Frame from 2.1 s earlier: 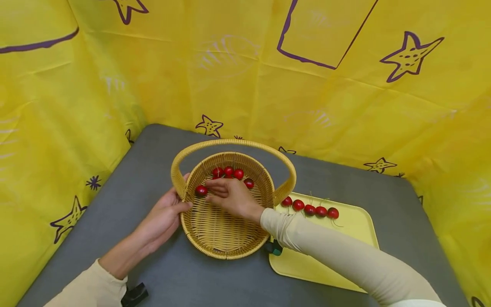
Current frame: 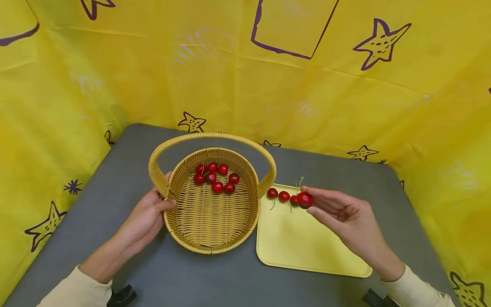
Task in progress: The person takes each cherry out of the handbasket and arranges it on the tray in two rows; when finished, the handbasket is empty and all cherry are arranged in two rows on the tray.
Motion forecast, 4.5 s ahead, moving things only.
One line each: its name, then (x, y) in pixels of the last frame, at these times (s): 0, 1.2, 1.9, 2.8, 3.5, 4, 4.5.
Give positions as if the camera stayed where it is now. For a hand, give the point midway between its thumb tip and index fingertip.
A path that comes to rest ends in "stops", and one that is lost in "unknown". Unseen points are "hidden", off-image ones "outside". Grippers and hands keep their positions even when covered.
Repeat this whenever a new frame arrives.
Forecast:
red cherry: (305, 200) (332, 203) stops
right hand: (308, 204) (334, 205) (331, 205) (340, 189) (320, 188) (265, 191) (212, 180)

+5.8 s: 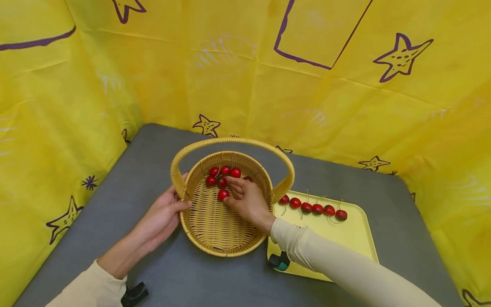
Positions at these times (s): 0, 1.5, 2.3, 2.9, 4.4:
red cherry: (223, 195) (228, 200) (356, 207) (359, 213) (353, 213)
right hand: (222, 189) (227, 201) (360, 210) (361, 215) (357, 203)

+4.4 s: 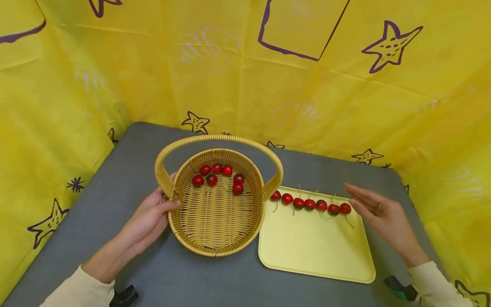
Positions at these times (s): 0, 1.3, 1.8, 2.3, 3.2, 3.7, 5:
red cherry: (238, 188) (238, 188) (230, 187) (220, 189) (227, 197) (278, 214) (273, 215)
right hand: (348, 198) (232, 188) (224, 187) (216, 187) (223, 197) (276, 217) (269, 218)

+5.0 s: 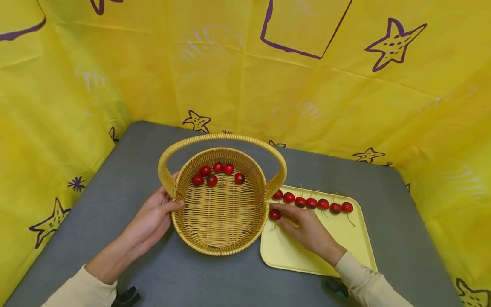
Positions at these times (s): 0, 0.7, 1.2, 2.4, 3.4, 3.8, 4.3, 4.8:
dark red cherry: (212, 181) (212, 181) (212, 181) (212, 181) (211, 181) (220, 190) (289, 200) (294, 214)
right hand: (271, 217) (284, 204) (265, 207) (206, 178) (206, 180) (216, 190) (287, 202) (291, 216)

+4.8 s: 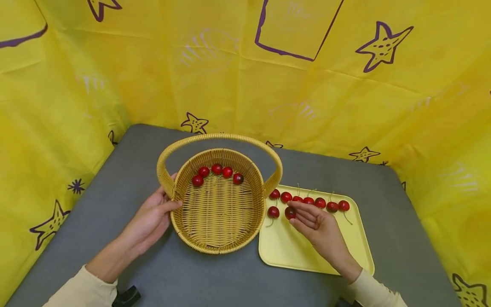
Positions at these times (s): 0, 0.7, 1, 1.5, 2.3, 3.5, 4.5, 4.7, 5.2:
red cherry: (197, 181) (197, 181) (197, 181) (197, 181) (197, 181) (197, 181) (189, 197) (189, 198) (194, 194)
right hand: (288, 214) (286, 215) (285, 214) (288, 208) (237, 189) (195, 182) (184, 194) (182, 197) (189, 194)

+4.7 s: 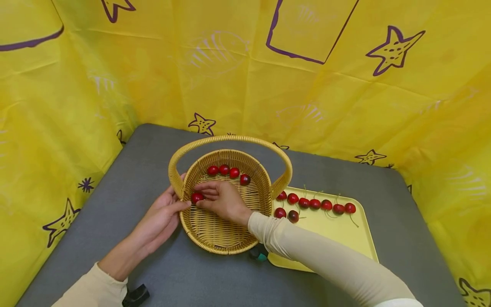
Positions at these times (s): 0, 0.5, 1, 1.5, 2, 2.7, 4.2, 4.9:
red cherry: (197, 198) (203, 195) (248, 206) (315, 207) (312, 218) (308, 219) stops
right hand: (191, 198) (198, 195) (247, 208) (314, 210) (310, 220) (305, 222) (243, 182) (237, 179)

